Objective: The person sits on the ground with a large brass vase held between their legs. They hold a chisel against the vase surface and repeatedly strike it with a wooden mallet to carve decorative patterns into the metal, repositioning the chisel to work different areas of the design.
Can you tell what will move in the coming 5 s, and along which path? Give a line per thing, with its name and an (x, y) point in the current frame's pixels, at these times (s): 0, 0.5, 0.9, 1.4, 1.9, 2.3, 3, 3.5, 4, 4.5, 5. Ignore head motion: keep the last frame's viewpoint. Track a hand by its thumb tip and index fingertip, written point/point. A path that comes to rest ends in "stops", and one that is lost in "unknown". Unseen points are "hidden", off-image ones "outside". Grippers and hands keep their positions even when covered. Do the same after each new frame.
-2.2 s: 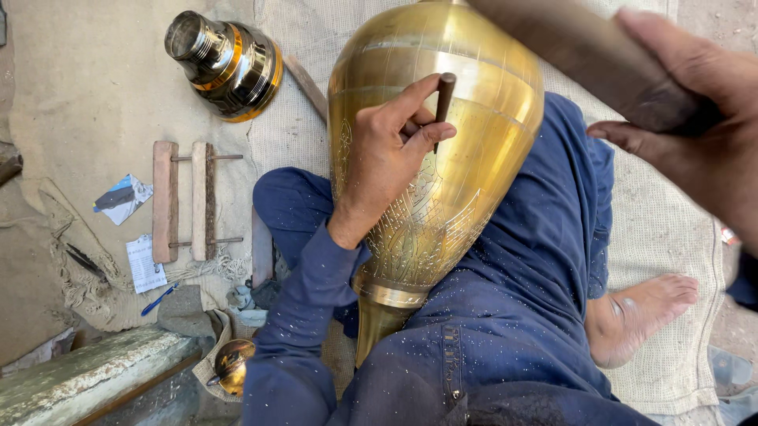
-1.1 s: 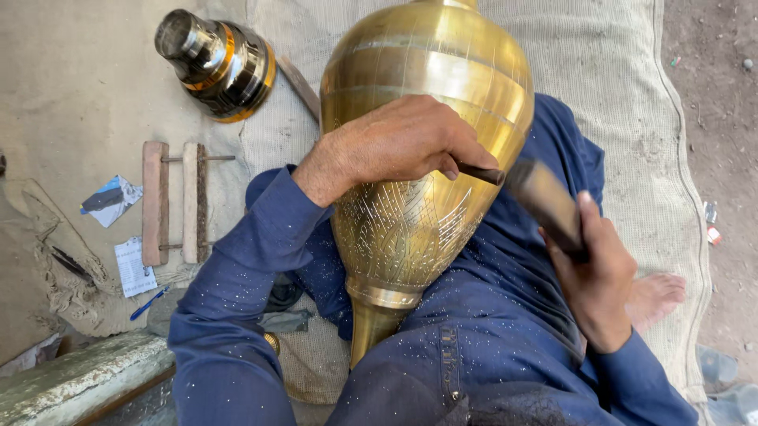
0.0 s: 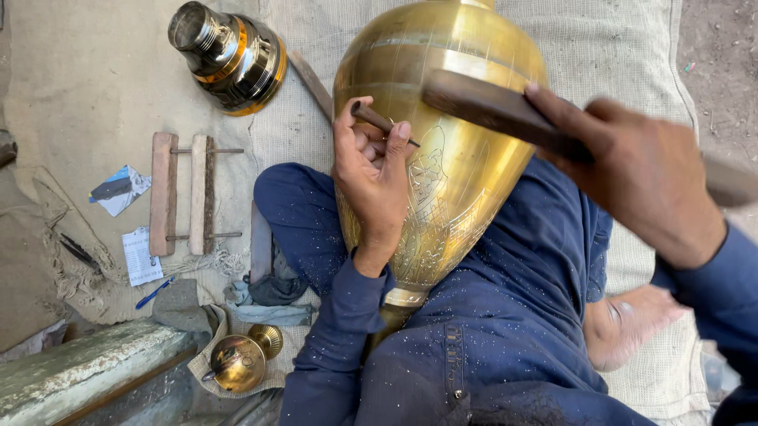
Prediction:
small metal chisel: (381, 122) (388, 125) (399, 115) (416, 108) (437, 116) (449, 113) (437, 106) (378, 136) (389, 129) (400, 122) (393, 107)
dark wooden mallet stick: (568, 133) (437, 61) (456, 25) (569, 29) (578, 88) (584, 148) (597, 66) (362, 69) (598, 89) (500, 53) (530, 48)
left hand: (406, 128)/(371, 100) (412, 126)/(376, 104) (421, 125)/(389, 92) (432, 127)/(409, 76) (443, 136)/(437, 82) (447, 137)/(465, 83) (443, 124)/(443, 66) (405, 134)/(385, 128) (404, 151)/(387, 147) (420, 131)/(404, 107) (414, 111)/(390, 85)
right hand: (540, 160)/(535, 86) (469, 77)/(425, 18) (511, 82)/(464, 16) (569, 106)/(531, 25) (593, 134)/(574, 44) (575, 180)/(607, 102) (594, 120)/(610, 75) (497, 86)/(485, 41) (502, 104)/(473, 56) (550, 81)/(518, 29) (565, 83)/(541, 13)

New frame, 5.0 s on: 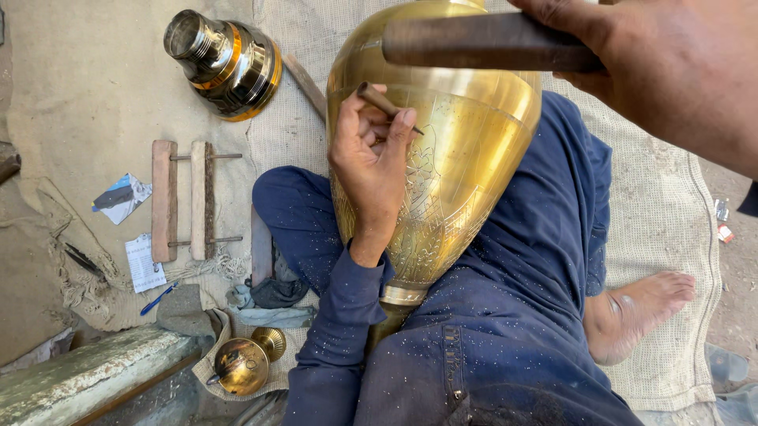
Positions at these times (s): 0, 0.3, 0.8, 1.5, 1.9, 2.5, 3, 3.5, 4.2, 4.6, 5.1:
small metal chisel: (387, 108) (397, 98) (398, 95) (432, 87) (429, 92) (439, 100) (433, 94) (450, 95) (460, 96) (469, 111) (458, 97)
dark wooden mallet stick: (521, 44) (524, 45) (488, 25) (625, 15) (554, 21) (575, 59) (613, 30) (620, 72) (572, 155) (600, 140) (641, 101)
left hand: (408, 110)/(384, 86) (417, 103)/(389, 70) (418, 103)/(390, 72) (447, 102)/(429, 49) (444, 108)/(426, 57) (449, 114)/(441, 67) (445, 112)/(433, 59) (454, 119)/(457, 63) (457, 118)/(480, 67) (462, 124)/(499, 87) (456, 118)/(479, 68)
right hand: (557, 78)/(530, 10) (538, 63)/(519, 3) (550, 67)/(544, 12) (601, 90)/(595, 31) (575, 92)/(549, 2) (608, 106)/(611, 48) (585, 91)/(609, 37) (577, 132)/(592, 39) (553, 194)/(584, 131) (551, 175)/(613, 135) (565, 158)/(603, 109)

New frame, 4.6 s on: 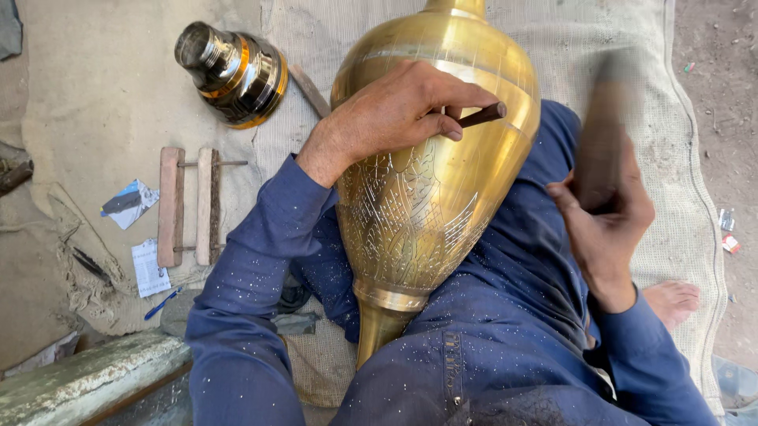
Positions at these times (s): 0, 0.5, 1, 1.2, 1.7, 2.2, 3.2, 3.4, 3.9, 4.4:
small metal chisel: (470, 120) (460, 105) (464, 112) (465, 113) (439, 103) (394, 108) (406, 122) (420, 117) (452, 113) (466, 133)
dark wooden mallet stick: (602, 148) (642, 110) (594, 124) (595, 139) (578, 69) (530, 25) (492, 70) (533, 73) (591, 133) (632, 152)
left hand: (464, 132)/(500, 96) (458, 126)/(480, 77) (458, 132)/(484, 84) (459, 132)/(484, 83) (444, 123)/(443, 70) (413, 118)/(389, 86) (424, 127)/(399, 97) (435, 128)/(414, 84) (451, 134)/(465, 85) (459, 150)/(490, 110)
right hand: (553, 183)/(615, 143) (567, 166)/(604, 117) (570, 163)/(611, 115) (561, 170)/(606, 124) (582, 116)/(595, 49) (550, 80)/(536, 2) (512, 83)/(465, 14) (540, 96)/(520, 20) (588, 181)/(606, 102) (562, 187)/(610, 142)

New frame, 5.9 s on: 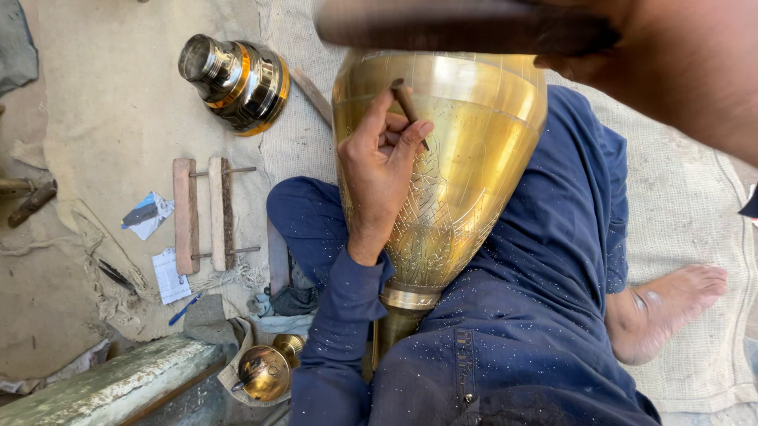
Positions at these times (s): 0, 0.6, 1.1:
small metal chisel: (410, 112) (457, 115) (465, 122)
dark wooden mallet stick: (491, 26) (644, 85) (633, 117)
left hand: (429, 124)/(402, 87) (457, 138)/(471, 89) (457, 137)/(481, 90)
right hand: (547, 91)/(493, 15) (589, 171)/(609, 108) (578, 168)/(621, 115)

